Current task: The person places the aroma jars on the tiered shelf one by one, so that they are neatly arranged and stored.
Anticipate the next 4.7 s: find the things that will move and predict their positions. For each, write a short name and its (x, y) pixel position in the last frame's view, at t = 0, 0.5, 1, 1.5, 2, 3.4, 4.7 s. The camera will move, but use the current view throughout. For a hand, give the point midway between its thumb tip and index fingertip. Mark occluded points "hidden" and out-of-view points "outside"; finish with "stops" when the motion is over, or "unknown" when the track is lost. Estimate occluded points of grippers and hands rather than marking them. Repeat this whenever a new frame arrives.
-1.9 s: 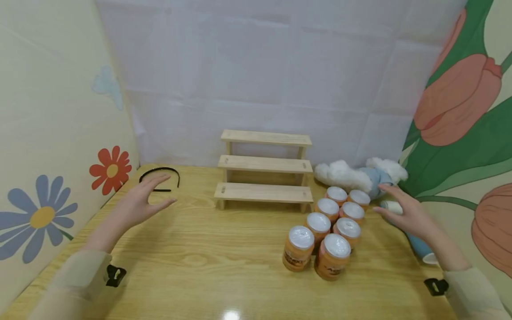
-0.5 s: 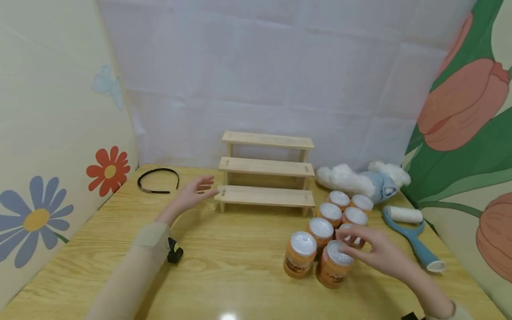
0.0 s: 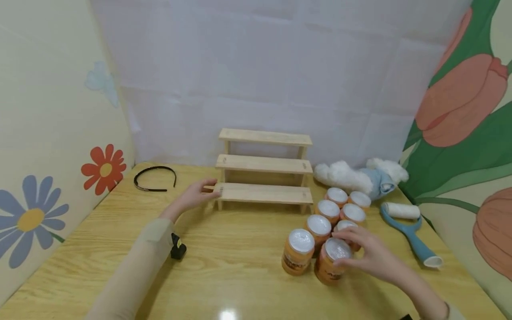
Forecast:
orange aroma jar: (332, 260) (332, 266) (334, 267) (333, 268) (337, 266) (312, 165) (268, 123)
right hand: (315, 249) (312, 255) (313, 258) (313, 259) (317, 256) (296, 156) (255, 112)

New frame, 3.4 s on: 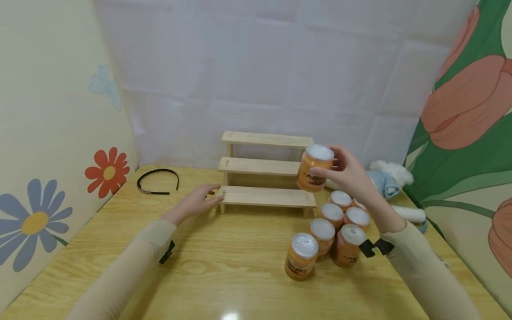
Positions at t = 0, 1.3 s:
orange aroma jar: (315, 168) (271, 125)
right hand: (299, 159) (257, 115)

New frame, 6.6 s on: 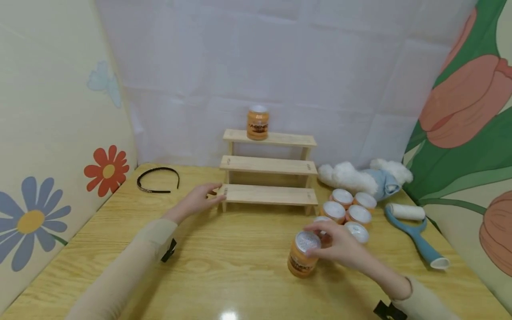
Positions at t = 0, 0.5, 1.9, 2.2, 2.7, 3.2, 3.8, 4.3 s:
orange aroma jar: (304, 253) (295, 253) (287, 250) (288, 243) (304, 206) (310, 170) (306, 139) (301, 128)
right hand: (287, 240) (277, 240) (269, 240) (271, 233) (289, 194) (295, 157) (290, 127) (287, 115)

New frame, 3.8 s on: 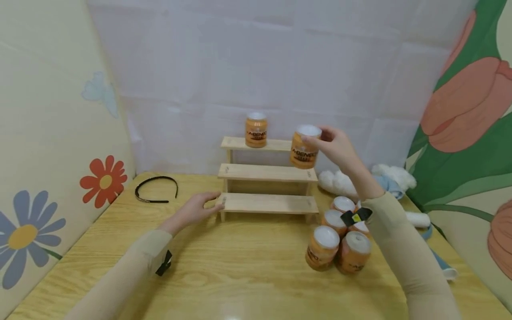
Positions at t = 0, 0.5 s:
orange aroma jar: (305, 147) (300, 135)
right hand: (289, 134) (285, 122)

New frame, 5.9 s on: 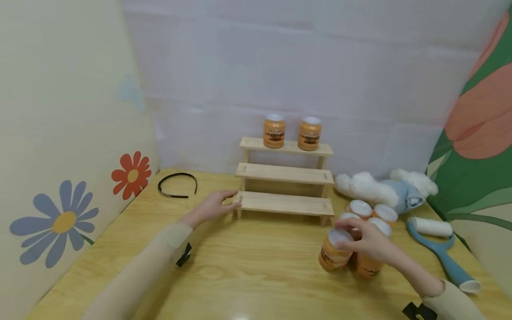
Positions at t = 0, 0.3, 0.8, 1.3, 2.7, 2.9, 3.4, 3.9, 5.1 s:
orange aroma jar: (336, 250) (333, 251) (331, 251) (329, 250) (325, 223) (322, 211) (303, 190) (283, 172) (263, 160)
right hand: (316, 232) (313, 234) (312, 234) (310, 241) (306, 208) (304, 197) (286, 174) (265, 158) (246, 147)

